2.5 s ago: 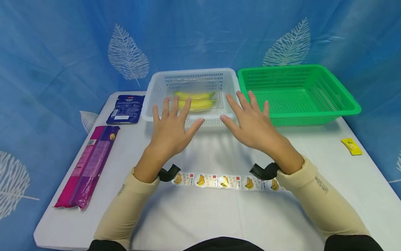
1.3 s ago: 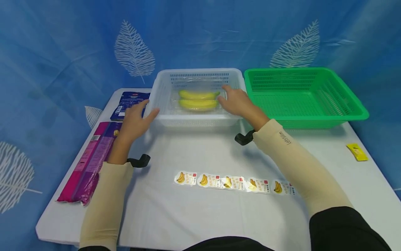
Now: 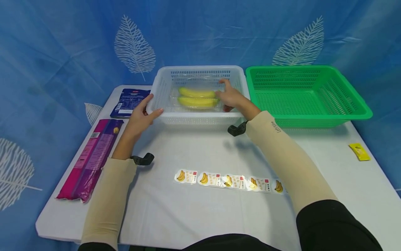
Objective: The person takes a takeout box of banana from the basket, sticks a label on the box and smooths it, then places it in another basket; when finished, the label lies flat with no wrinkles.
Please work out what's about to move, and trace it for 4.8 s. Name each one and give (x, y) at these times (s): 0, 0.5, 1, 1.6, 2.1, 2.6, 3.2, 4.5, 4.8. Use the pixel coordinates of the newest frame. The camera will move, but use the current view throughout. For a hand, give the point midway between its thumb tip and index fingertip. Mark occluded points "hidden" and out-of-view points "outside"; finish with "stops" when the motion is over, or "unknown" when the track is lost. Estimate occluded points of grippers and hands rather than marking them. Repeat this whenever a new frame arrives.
clear plastic box of bananas: (197, 93) (197, 93) (196, 89) (193, 85) (196, 94) (208, 109) (222, 137) (233, 144) (233, 144)
right hand: (218, 85) (218, 84) (219, 81) (219, 74) (226, 81) (246, 104) (261, 136) (266, 143) (267, 142)

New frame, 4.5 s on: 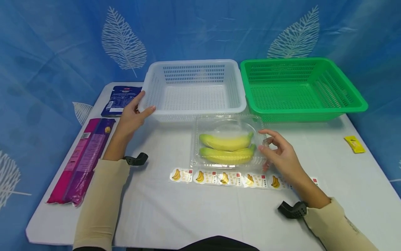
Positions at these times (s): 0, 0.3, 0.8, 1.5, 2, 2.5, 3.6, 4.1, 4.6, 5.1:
banana label sticker: (181, 175) (181, 175) (181, 175) (181, 175) (181, 175) (185, 174) (184, 176) (180, 176) (179, 168) (186, 160)
left hand: (149, 97) (148, 97) (149, 98) (151, 107) (184, 158) (190, 175) (190, 175) (186, 171) (174, 161) (166, 156)

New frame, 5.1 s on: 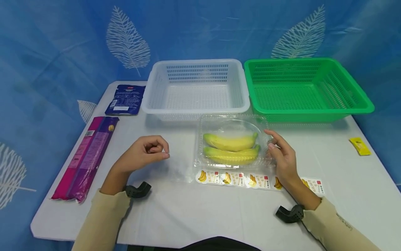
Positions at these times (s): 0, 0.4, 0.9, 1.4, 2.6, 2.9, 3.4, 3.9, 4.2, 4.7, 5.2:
banana label sticker: (188, 160) (195, 154) (203, 145) (221, 138) (234, 136) stops
left hand: (168, 155) (175, 150) (202, 135) (228, 131) (245, 131) (245, 131) (241, 135) (231, 135) (212, 130) (201, 132) (205, 138)

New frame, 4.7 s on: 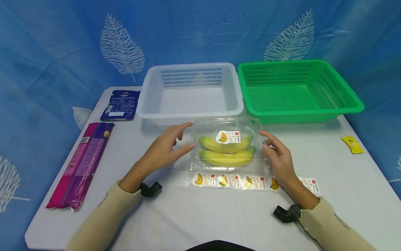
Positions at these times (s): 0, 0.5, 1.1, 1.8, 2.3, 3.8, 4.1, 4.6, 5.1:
clear plastic box of bananas: (227, 144) (227, 143) (227, 143) (228, 143) (228, 143) (230, 145) (233, 146) (239, 147) (256, 144)
banana label sticker: (228, 137) (228, 137) (228, 137) (228, 137) (228, 137) (229, 139) (232, 141) (239, 142) (256, 138)
left hand: (195, 135) (200, 141) (201, 141) (201, 141) (200, 141) (202, 143) (204, 145) (208, 144) (221, 140)
right hand: (264, 139) (264, 140) (265, 140) (289, 124) (321, 110) (341, 106) stops

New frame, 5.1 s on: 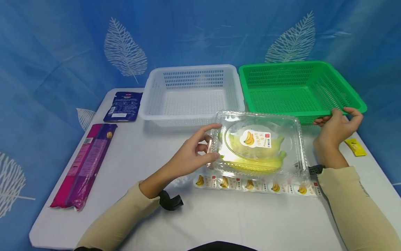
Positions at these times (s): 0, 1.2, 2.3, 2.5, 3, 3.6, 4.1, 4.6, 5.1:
clear plastic box of bananas: (256, 145) (271, 100) (291, 83) (290, 83) (290, 85) (292, 91) stops
banana label sticker: (256, 139) (268, 92) (289, 73) (289, 73) (291, 77) (293, 86) (297, 88) (294, 90) (293, 90)
left hand: (222, 141) (237, 94) (266, 73) (267, 73) (274, 73) (280, 80) (282, 85) (276, 97) (282, 91)

